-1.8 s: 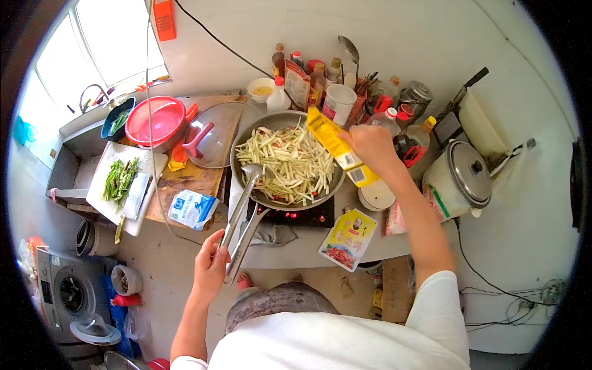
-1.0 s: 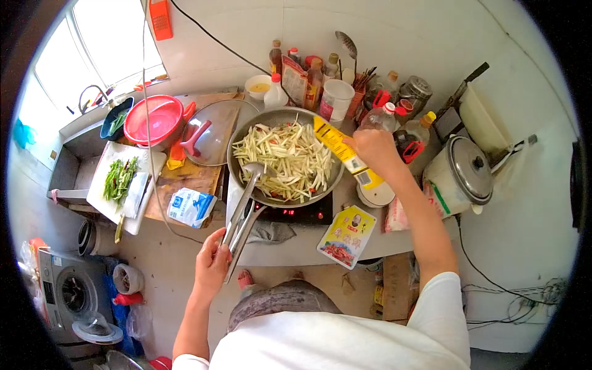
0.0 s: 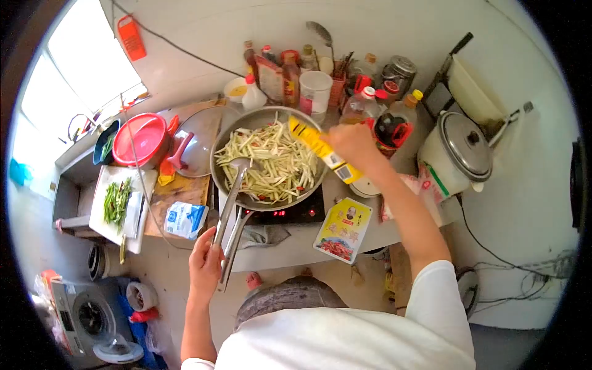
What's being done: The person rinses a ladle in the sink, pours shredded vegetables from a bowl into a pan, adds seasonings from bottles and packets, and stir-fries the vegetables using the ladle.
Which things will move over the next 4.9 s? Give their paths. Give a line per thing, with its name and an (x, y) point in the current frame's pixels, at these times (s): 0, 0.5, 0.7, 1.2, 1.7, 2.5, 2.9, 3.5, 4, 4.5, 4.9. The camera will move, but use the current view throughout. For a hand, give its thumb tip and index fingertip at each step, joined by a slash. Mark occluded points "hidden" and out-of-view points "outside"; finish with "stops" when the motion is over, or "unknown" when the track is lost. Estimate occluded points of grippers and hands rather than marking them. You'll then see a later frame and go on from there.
yellow seasoning packet: (323, 150) (382, 180) (422, 209) (430, 201) hidden hidden (382, 232) stops
long steel ladle: (230, 199) (262, 186) (268, 195) (272, 195) (290, 197) (289, 155) (277, 197) (275, 137) (291, 186) (298, 192) (298, 143)
left hand: (216, 246)/(215, 230) (254, 229)/(250, 212) (270, 240)/(261, 220) (283, 236)/(279, 227) (310, 248)/(315, 231) (227, 255)/(234, 259) (225, 249)/(234, 254) (221, 251)/(231, 243) (219, 250)/(226, 237) (224, 253)/(229, 236) (225, 254)/(228, 236)
right hand: (323, 138)/(340, 141) (369, 180)/(373, 184) (420, 215)/(420, 212) (429, 210)/(430, 210) (314, 235)/(313, 213) (298, 171)/(298, 161) (310, 234)/(306, 209) (292, 154)/(294, 144) (337, 216)/(323, 197) (335, 224)/(327, 203) (315, 170)/(313, 151)

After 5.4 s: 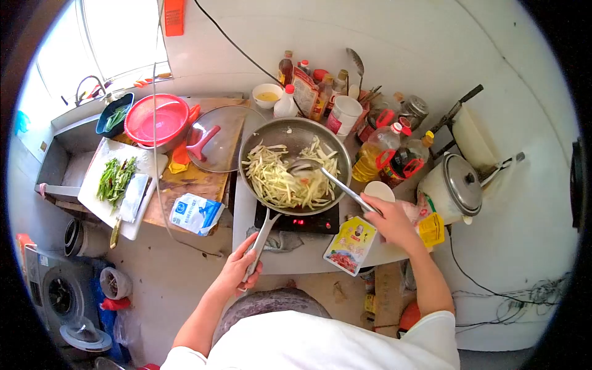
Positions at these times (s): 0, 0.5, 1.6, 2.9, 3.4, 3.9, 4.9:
long steel ladle: (339, 183) (334, 181) (312, 189) (366, 198) (333, 181) (324, 182) (343, 158)
left hand: (255, 252)/(256, 235) (264, 255)/(263, 237) (266, 256)/(264, 237) (243, 250)/(247, 234) stops
right hand: (368, 216)/(363, 196) (355, 213)/(353, 194) (342, 226)/(336, 205) (404, 223)/(396, 204) (363, 209)/(356, 190) (360, 214)/(350, 196) (368, 181)/(363, 163)

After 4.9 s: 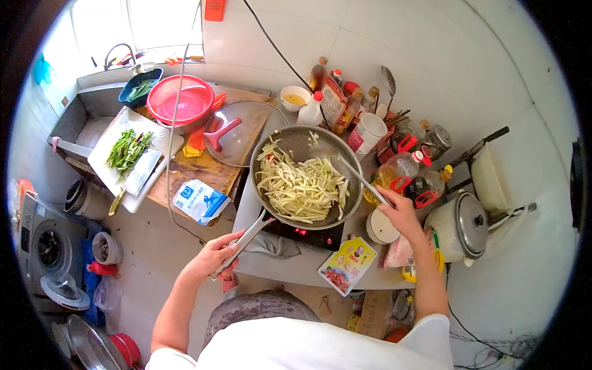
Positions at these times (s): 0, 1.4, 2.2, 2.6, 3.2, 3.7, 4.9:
long steel ladle: (359, 177) (339, 204) (355, 178) (331, 203) (318, 222) stops
large soy sauce bottle with red handle and red-white label: (403, 141) (403, 141) (403, 141) (403, 141) (403, 141) (403, 141) (440, 121)
left hand: (238, 247)/(245, 234) (241, 250)/(248, 235) (247, 255)/(252, 238) (245, 247)/(254, 236) (235, 243)/(246, 236) (227, 224)/(228, 228) (251, 210)/(252, 213)
right hand: (379, 205)/(378, 186) (361, 239)/(361, 221) (358, 207)/(363, 189) (340, 246)/(346, 225) (338, 248)/(343, 241) (429, 186)/(431, 182) (456, 113)/(453, 115)

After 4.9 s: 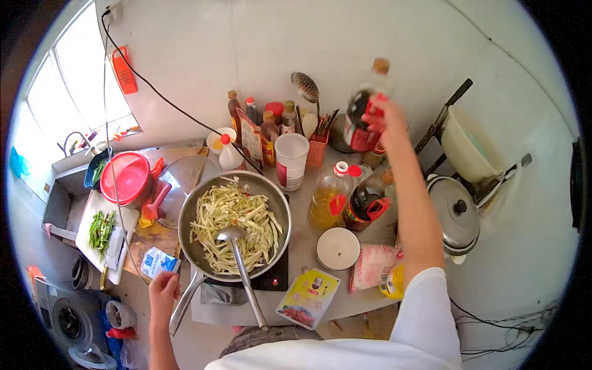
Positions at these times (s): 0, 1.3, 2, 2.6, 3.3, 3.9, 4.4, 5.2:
large soy sauce bottle with red handle and red-white label: (367, 111) (273, 327) (275, 292) (293, 269) (301, 261) (304, 262) stops
left hand: (174, 277)/(176, 278) (237, 317)/(212, 299) (164, 256)/(167, 258) (146, 283)/(154, 291) (146, 282)/(154, 289) (145, 280)/(155, 290) stops
right hand: (373, 97)/(374, 99) (262, 340)/(274, 336) (238, 289)/(263, 286) (248, 253)/(273, 252) (256, 245)/(280, 242) (260, 246)/(283, 243) stops

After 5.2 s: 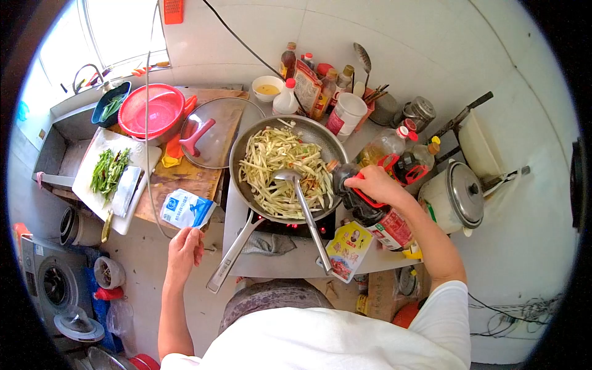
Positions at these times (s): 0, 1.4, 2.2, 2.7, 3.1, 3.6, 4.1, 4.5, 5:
long steel ladle: (307, 213) (307, 213) (307, 213) (307, 213) (307, 213) (307, 213) (316, 193) (306, 203) (323, 188)
large soy sauce bottle with red handle and red-white label: (373, 205) (374, 208) (429, 224) (476, 99) (402, 102) (376, 120) stops
left hand: (193, 227)/(202, 239) (308, 201)/(307, 181) (401, 209)/(425, 215) (290, 201)/(301, 197) (234, 253)/(234, 244) (243, 254)/(238, 245) (263, 259)/(275, 262) (271, 262)/(281, 267) (261, 263)/(275, 263)
right hand: (346, 183)/(361, 185) (368, 199)/(378, 202) (441, 225)/(440, 225) (493, 89)/(491, 88) (410, 91)/(411, 90) (397, 118)/(399, 117) (330, 246)/(330, 222) (309, 231)/(313, 208) (321, 235)/(322, 217)

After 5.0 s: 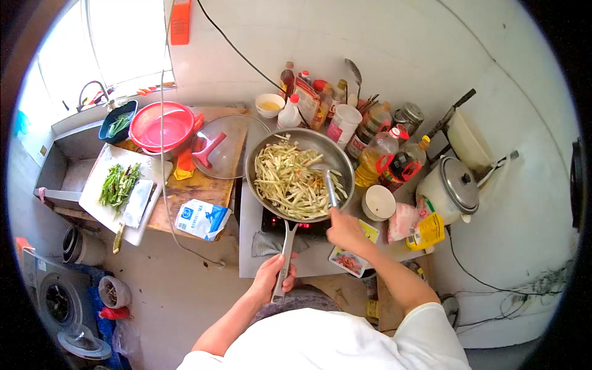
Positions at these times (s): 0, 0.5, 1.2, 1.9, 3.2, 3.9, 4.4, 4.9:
long steel ladle: (330, 189) (307, 173) (332, 184) (339, 165) (339, 171) (362, 194) (351, 163) (335, 159)
left hand: (282, 256)/(295, 256) (274, 253)/(285, 252) (272, 250)/(280, 249) (272, 249)/(280, 248) (269, 248)/(276, 244) (269, 248)/(271, 240) (283, 251)/(283, 243) (284, 251)/(285, 243)
right hand: (334, 228)/(333, 213) (321, 193)/(318, 180) (359, 209)/(351, 193) (355, 188)/(350, 174) (364, 195)/(357, 181) (395, 215)/(384, 200) (364, 194)/(361, 177) (345, 180)/(344, 164)

